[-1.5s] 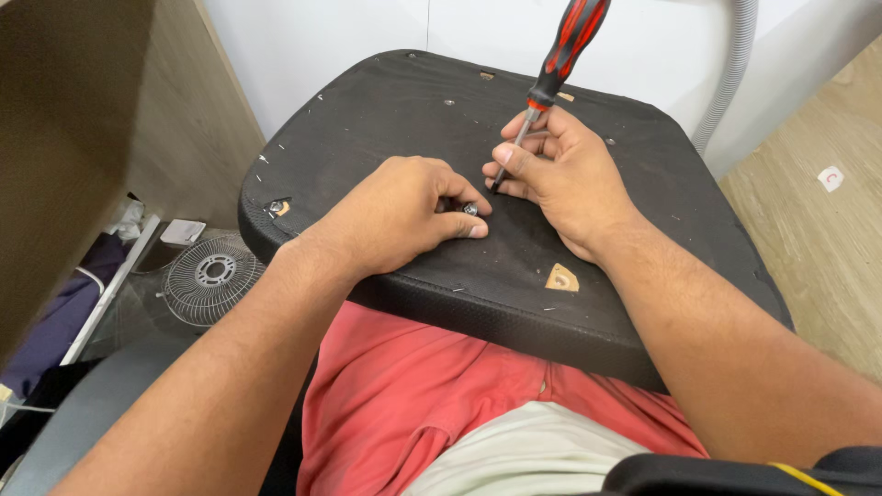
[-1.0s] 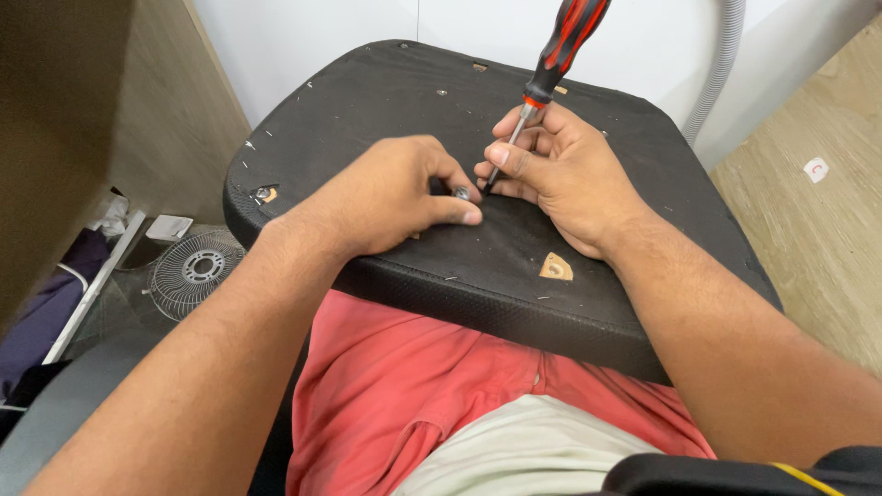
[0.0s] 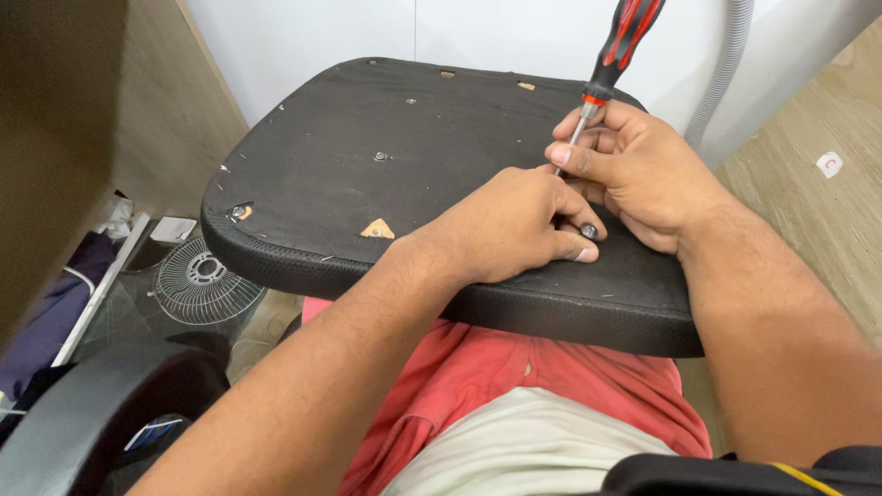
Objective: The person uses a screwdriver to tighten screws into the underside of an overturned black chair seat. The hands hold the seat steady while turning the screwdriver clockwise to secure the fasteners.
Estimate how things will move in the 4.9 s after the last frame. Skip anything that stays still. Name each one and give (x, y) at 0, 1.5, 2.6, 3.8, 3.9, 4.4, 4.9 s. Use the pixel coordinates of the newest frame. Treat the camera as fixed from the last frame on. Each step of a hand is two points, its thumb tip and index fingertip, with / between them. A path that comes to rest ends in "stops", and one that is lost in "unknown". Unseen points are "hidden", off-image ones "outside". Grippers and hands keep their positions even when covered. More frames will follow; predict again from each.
red and black screwdriver: (602, 83) (607, 82) (590, 82) (596, 78) (592, 78) (591, 78) (630, 58)
small dark metal screw: (588, 231) (559, 225) (557, 231) (523, 215) (523, 214) (525, 220) (534, 216)
left hand: (590, 254)/(597, 235) (570, 246)/(584, 228) (571, 248)/(554, 242) (546, 240)/(507, 215) (546, 239)/(506, 214) (540, 228)/(523, 206) (547, 235)/(536, 216)
right hand: (562, 148)/(562, 136) (569, 144)/(564, 134) (555, 144)/(550, 134) (552, 157)/(548, 133) (551, 156)/(547, 135) (551, 157)/(547, 135) (577, 133)/(575, 111)

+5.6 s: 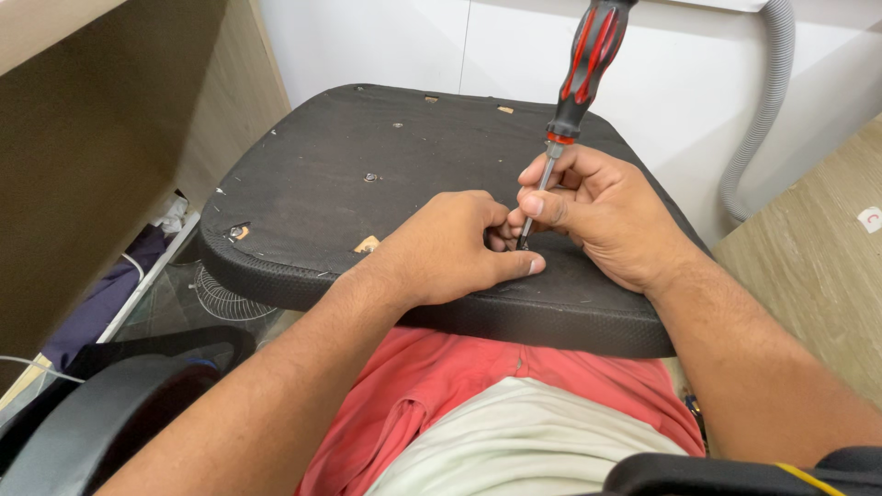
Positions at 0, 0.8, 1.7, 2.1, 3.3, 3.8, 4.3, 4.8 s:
red and black screwdriver: (565, 121) (572, 129) (556, 133) (555, 132) (559, 135) (544, 129) (542, 125) (534, 128)
left hand: (534, 270)/(495, 259) (535, 256)/(513, 251) (532, 244)/(535, 240) (530, 238)/(539, 237) (541, 231)/(547, 232) (534, 223)/(553, 197) (531, 224)/(543, 218) (533, 226)/(538, 229)
right hand: (530, 198)/(526, 181) (523, 204)/(528, 196) (530, 187)/(527, 192) (528, 191)/(510, 190) (535, 182)/(497, 176) (534, 190)/(503, 197) (524, 183)/(520, 201) (523, 187)/(501, 189)

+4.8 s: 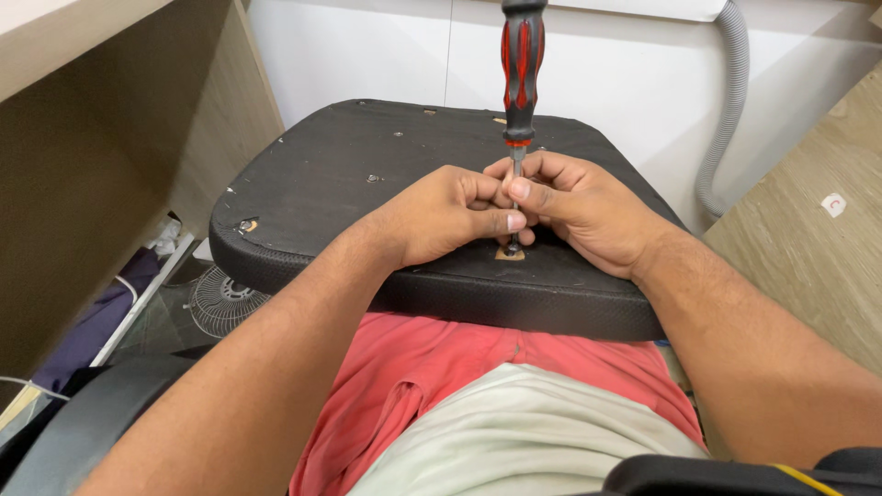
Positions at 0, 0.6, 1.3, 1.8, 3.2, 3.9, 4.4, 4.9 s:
red and black screwdriver: (520, 124) (538, 121) (539, 119) (539, 122) (521, 125) (536, 128) (530, 127) (524, 135)
left hand: (523, 217)/(528, 221) (523, 224)/(526, 223) (525, 228)/(517, 231) (525, 223)/(527, 214) (528, 226)/(529, 230) (523, 231)/(523, 228) (523, 236)/(522, 228) (520, 222)/(529, 214)
right hand: (512, 179)/(490, 184) (516, 178)/(490, 179) (523, 178)/(502, 180) (522, 174)/(490, 183) (518, 180)/(495, 195) (513, 191)/(495, 184) (521, 178)/(488, 175) (518, 187)/(512, 203)

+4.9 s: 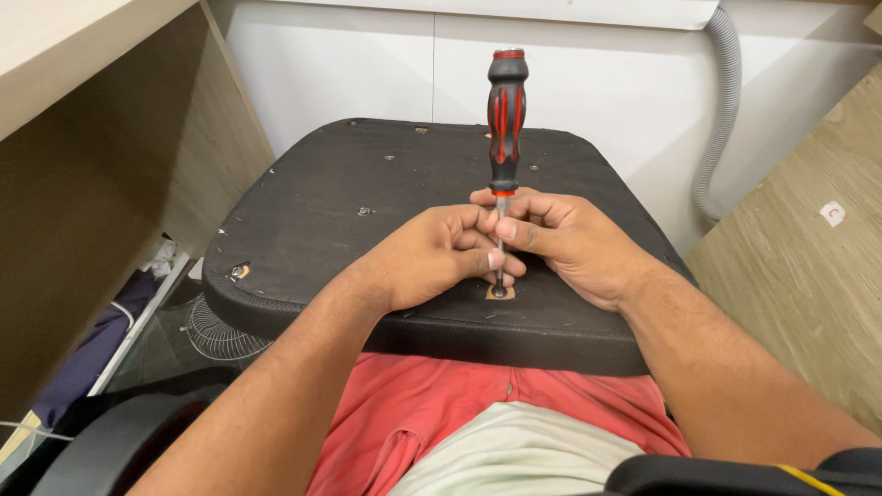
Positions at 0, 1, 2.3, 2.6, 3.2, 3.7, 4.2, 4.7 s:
left hand: (504, 253)/(513, 244) (505, 261)/(508, 248) (503, 257)/(509, 250) (508, 259)/(512, 265) (498, 262)/(499, 254) (505, 264)/(499, 258) (504, 259)/(497, 261) (507, 254)/(514, 254)
right hand: (500, 221)/(496, 234) (496, 225)/(494, 222) (494, 221)/(488, 235) (499, 220)/(473, 227) (491, 216)/(482, 207) (492, 222)/(483, 211) (502, 211)/(480, 205) (497, 219)/(476, 227)

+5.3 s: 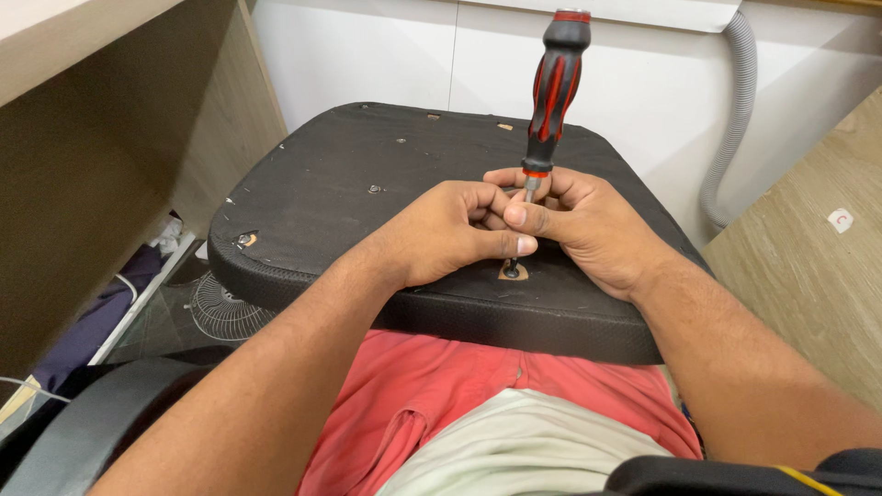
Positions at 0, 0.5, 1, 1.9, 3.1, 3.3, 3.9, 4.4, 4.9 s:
red and black screwdriver: (539, 149) (515, 146) (525, 148) (534, 145) (540, 147) (545, 151) (542, 148) (531, 143) (527, 146)
left hand: (526, 242)/(521, 237) (525, 242)/(525, 234) (524, 235)/(528, 236) (529, 229)/(532, 235) (527, 234)/(544, 230) (532, 240)/(525, 235) (533, 243)/(520, 237) (535, 236)/(521, 248) (531, 236)/(522, 245)
right hand: (515, 206)/(500, 190) (513, 207)/(500, 211) (529, 195)/(496, 183) (530, 192)/(504, 187) (530, 175)/(492, 178) (525, 187)/(503, 180) (518, 200)/(505, 187) (524, 192)/(509, 211) (522, 196)/(497, 191)

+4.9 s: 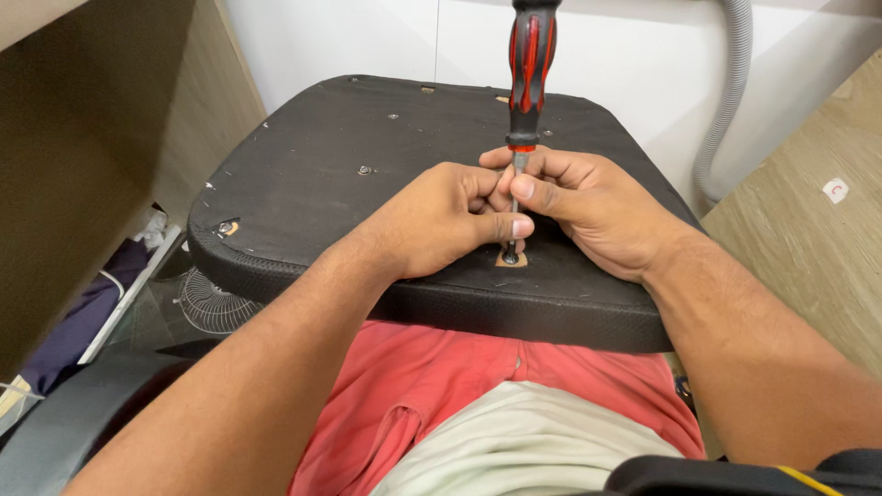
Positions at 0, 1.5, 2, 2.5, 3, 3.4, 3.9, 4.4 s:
red and black screwdriver: (524, 127) (512, 123) (518, 125) (514, 128) (507, 131) (514, 125) (544, 127) (529, 124)
right hand: (518, 181)/(492, 176) (515, 171)/(495, 183) (503, 175)/(504, 192) (509, 183)/(505, 190) (514, 181)/(488, 184) (524, 176)/(495, 177) (519, 166)/(515, 169) (513, 181)/(513, 195)

